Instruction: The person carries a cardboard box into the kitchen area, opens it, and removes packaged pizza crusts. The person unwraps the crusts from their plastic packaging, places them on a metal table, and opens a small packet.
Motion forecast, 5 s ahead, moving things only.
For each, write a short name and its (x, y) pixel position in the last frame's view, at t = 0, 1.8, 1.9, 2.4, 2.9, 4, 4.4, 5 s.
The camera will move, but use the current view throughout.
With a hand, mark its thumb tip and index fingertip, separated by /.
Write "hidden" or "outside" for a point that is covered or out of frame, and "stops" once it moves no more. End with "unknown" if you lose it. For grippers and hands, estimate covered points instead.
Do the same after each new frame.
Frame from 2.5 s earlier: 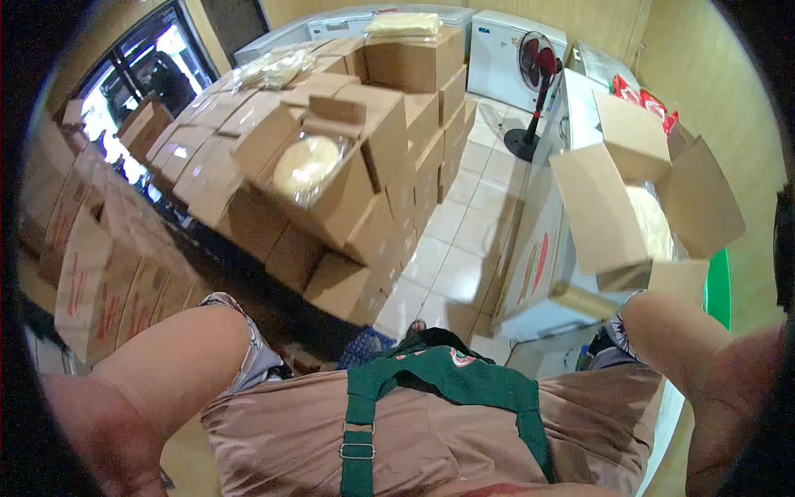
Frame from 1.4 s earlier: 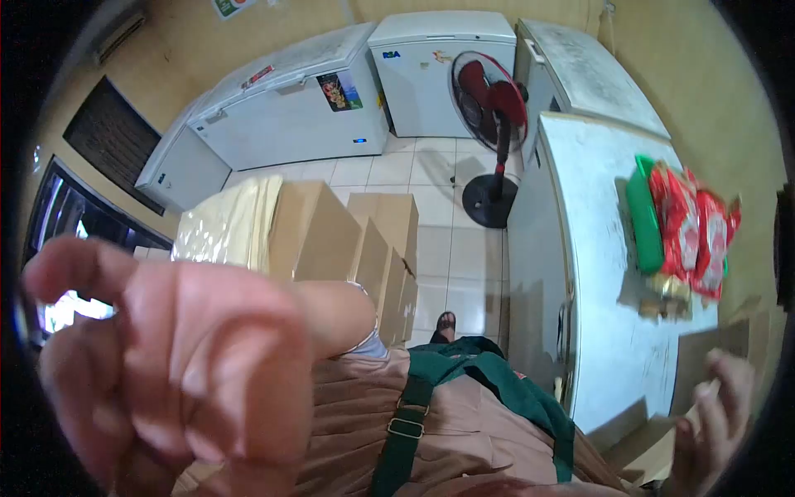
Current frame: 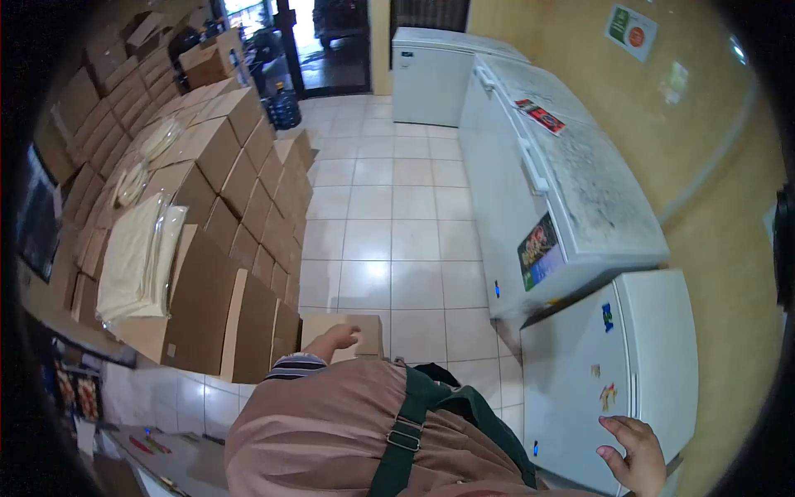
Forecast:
brown cardboard box of pizza crusts: (236, 112) (236, 112) (236, 112) (236, 112) (237, 109) (270, 118) (264, 114) (266, 122)
strip of clear packing tape: hidden (217, 110) (217, 110) (217, 110) (233, 106) hidden hidden hidden
left hand: (355, 341)/(356, 331) (277, 127)/(261, 125) (266, 117)/(251, 117) (225, 109)/(213, 111) (235, 104)/(221, 111) (276, 125)/(261, 132) (272, 120)/(258, 123) (271, 138)/(251, 141)
right hand: (610, 448)/(610, 420) (396, 139)/(396, 141) (354, 120)/(353, 123) (253, 117)/(252, 126) (264, 117)/(262, 126) (279, 117)/(271, 116) (274, 116)/(262, 113) (282, 122)/(270, 122)

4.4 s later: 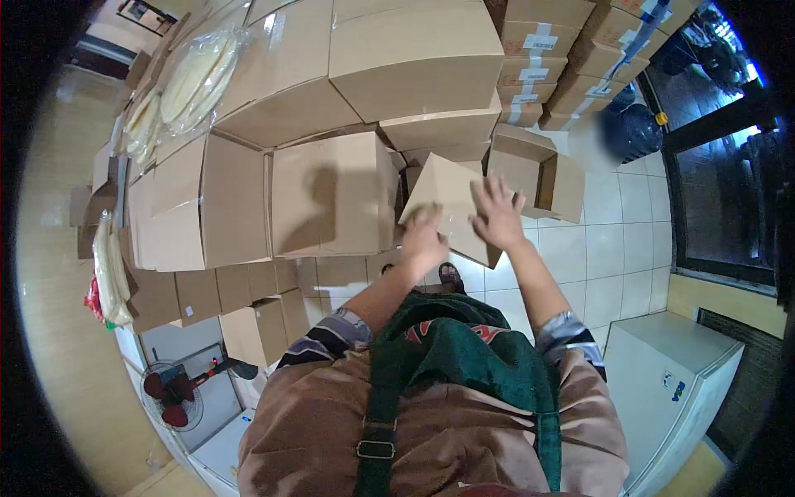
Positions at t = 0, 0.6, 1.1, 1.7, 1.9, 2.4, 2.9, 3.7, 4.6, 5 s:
brown cardboard box of pizza crusts: (452, 207) (460, 203) (463, 205) (467, 209) (469, 210) (463, 218) (469, 256) (459, 235) (375, 410) (324, 464)
strip of clear packing tape: hidden hidden hidden (432, 242) (442, 253) (460, 270) (483, 294) (495, 275) (434, 387) (351, 433)
left hand: (440, 237)/(431, 197) (423, 229)/(408, 182) (422, 224)/(408, 178) (425, 226)/(410, 176) (425, 229)/(425, 194) (440, 261)/(441, 256) (463, 284)/(467, 269) (436, 241)/(436, 228) (391, 415)/(389, 411) (328, 469)/(326, 468)
right hand: (475, 221)/(479, 185) (467, 242)/(466, 209) (458, 240)/(443, 216) (437, 260)/(437, 254) (446, 271)/(445, 266) (462, 292)/(460, 285) (493, 298)/(497, 294) (538, 294)/(540, 294) (453, 366)/(449, 367) (360, 403)/(360, 404)

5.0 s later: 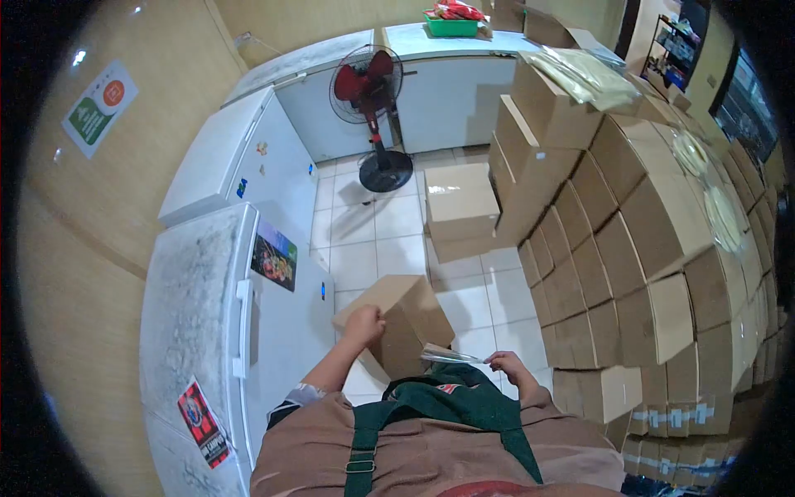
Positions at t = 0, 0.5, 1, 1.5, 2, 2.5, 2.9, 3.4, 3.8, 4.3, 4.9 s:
brown cardboard box of pizza crusts: (397, 323) (354, 213) (373, 137) (424, 95) (469, 85) (504, 89) (532, 96) (588, 103) (599, 117) (623, 116) (641, 102)
strip of clear packing tape: (452, 357) (420, 234) (401, 157) hidden hidden hidden hidden hidden hidden hidden hidden
left hand: (382, 325)/(377, 321) (343, 227)/(337, 229) (359, 147)/(357, 148) (411, 98)/(410, 98) (460, 81)/(460, 82) (493, 84)/(495, 86) (524, 85)/(524, 86) (580, 91)/(579, 91) (598, 108)/(597, 110) (616, 106)/(615, 108) (636, 99)/(635, 100)
right hand: (491, 363)/(486, 362) (446, 233)/(441, 235) (417, 158)/(414, 159) (438, 122)/(437, 121) (461, 104)/(460, 105) (502, 87)/(501, 91) (524, 92)/(524, 94) (578, 100)/(578, 103) (591, 109)/(590, 113) (608, 130)/(608, 133) (644, 109)/(642, 112)

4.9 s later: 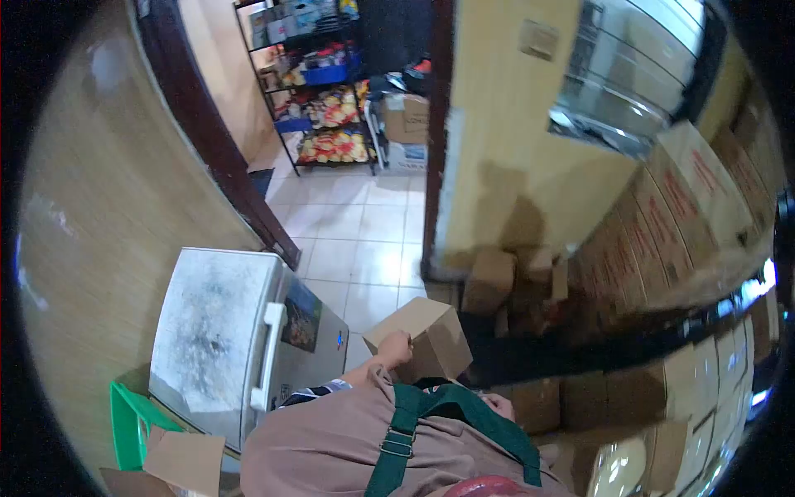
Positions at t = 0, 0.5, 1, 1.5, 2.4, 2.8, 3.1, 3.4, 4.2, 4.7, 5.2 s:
brown cardboard box of pizza crusts: (422, 338) (357, 240) (304, 171) (276, 138) (223, 123) (225, 109) (239, 93) (250, 84) (279, 51) (297, 42) (310, 37)
strip of clear packing tape: hidden (399, 254) (341, 158) (306, 130) hidden hidden (240, 96) (250, 87) (278, 53) (297, 43) (314, 41)
left hand: (409, 346)/(406, 344) (349, 244)/(346, 245) (302, 179)/(299, 182) (273, 144)/(271, 146) (229, 128)/(228, 128) (226, 112)/(226, 113) (235, 99)/(235, 98) (244, 89)/(245, 89) (274, 54)/(275, 54) (291, 45)/(292, 44) (304, 38)/(304, 38)
right hand: (483, 398)/(480, 397) (413, 255)/(413, 256) (348, 147)/(351, 151) (308, 123)/(311, 125) (233, 117)/(229, 116) (234, 108)/(232, 106) (243, 96)/(243, 93) (253, 86)/(254, 84) (280, 52)/(280, 52) (298, 42)/(299, 42) (318, 40)/(318, 40)

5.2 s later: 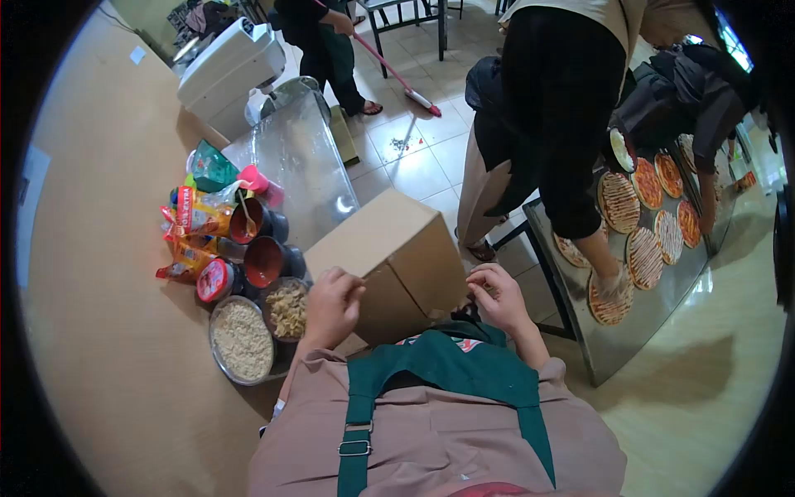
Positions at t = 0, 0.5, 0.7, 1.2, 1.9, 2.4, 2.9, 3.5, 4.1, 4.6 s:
brown cardboard box of pizza crusts: (385, 265) (398, 199) (407, 174) (408, 95) (348, 51) (344, 25) (334, 34) (322, 6) outside outside
strip of clear packing tape: (457, 302) (478, 200) (470, 176) (456, 120) (393, 49) (388, 25) (370, 23) (338, 5) outside outside
left hand: (359, 292)/(358, 288) (360, 214)/(354, 214) (363, 181)/(358, 182) (374, 97)/(370, 96) (338, 57)/(337, 57) (324, 29)/(322, 30) (320, 35)/(318, 36) (320, 10)/(319, 11) outside outside
right hand: (475, 286)/(474, 281) (508, 219)/(504, 219) (509, 213)/(503, 208) (480, 162)/(478, 158) (414, 77)/(414, 79) (411, 40)/(410, 41) (404, 38)/(404, 42) (346, 14)/(347, 15) (359, 4)/(362, 6) outside/(332, 3)

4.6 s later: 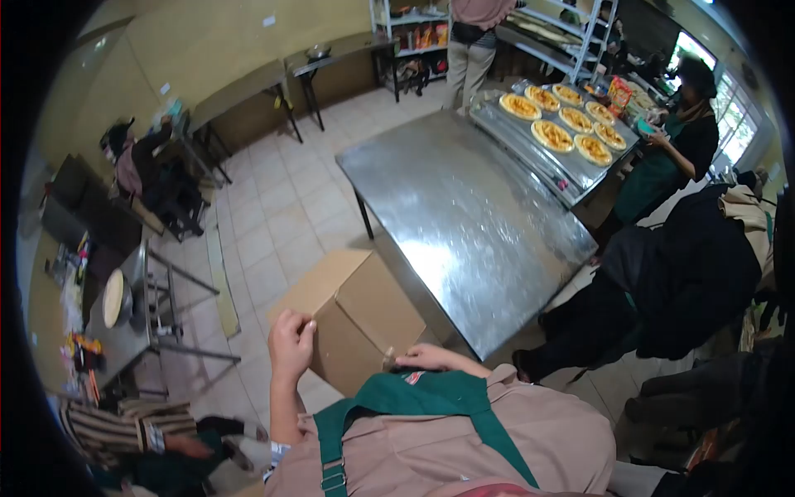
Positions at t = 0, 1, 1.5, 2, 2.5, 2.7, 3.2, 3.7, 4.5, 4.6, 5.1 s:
brown cardboard box of pizza crusts: (349, 319) (382, 139) (403, 150) (398, 133) (381, 121) (386, 120) (402, 144) (392, 129) (390, 115) (394, 120) (394, 122)
strip of clear packing tape: (391, 359) (400, 135) (407, 198) (387, 150) (387, 150) (387, 150) (387, 150) hidden hidden hidden hidden
left hand: (312, 325)/(308, 325) (346, 125)/(346, 126) (388, 124)/(388, 126) (396, 114)/(391, 110) (350, 106)/(359, 97) (348, 106)/(358, 96) (361, 124)/(365, 113) (374, 133)/(385, 115) (392, 86)/(393, 85) (395, 89)/(396, 87) (400, 109)/(403, 107)
right hand: (397, 362)/(404, 365) (418, 165)/(409, 167) (425, 234)/(419, 233) (427, 172)/(447, 170) (417, 129)/(431, 129) (441, 121)/(444, 128) (470, 168)/(468, 172) (390, 132)/(393, 128) (373, 117)/(377, 125) (370, 129)/(374, 137) (362, 139)/(368, 144)

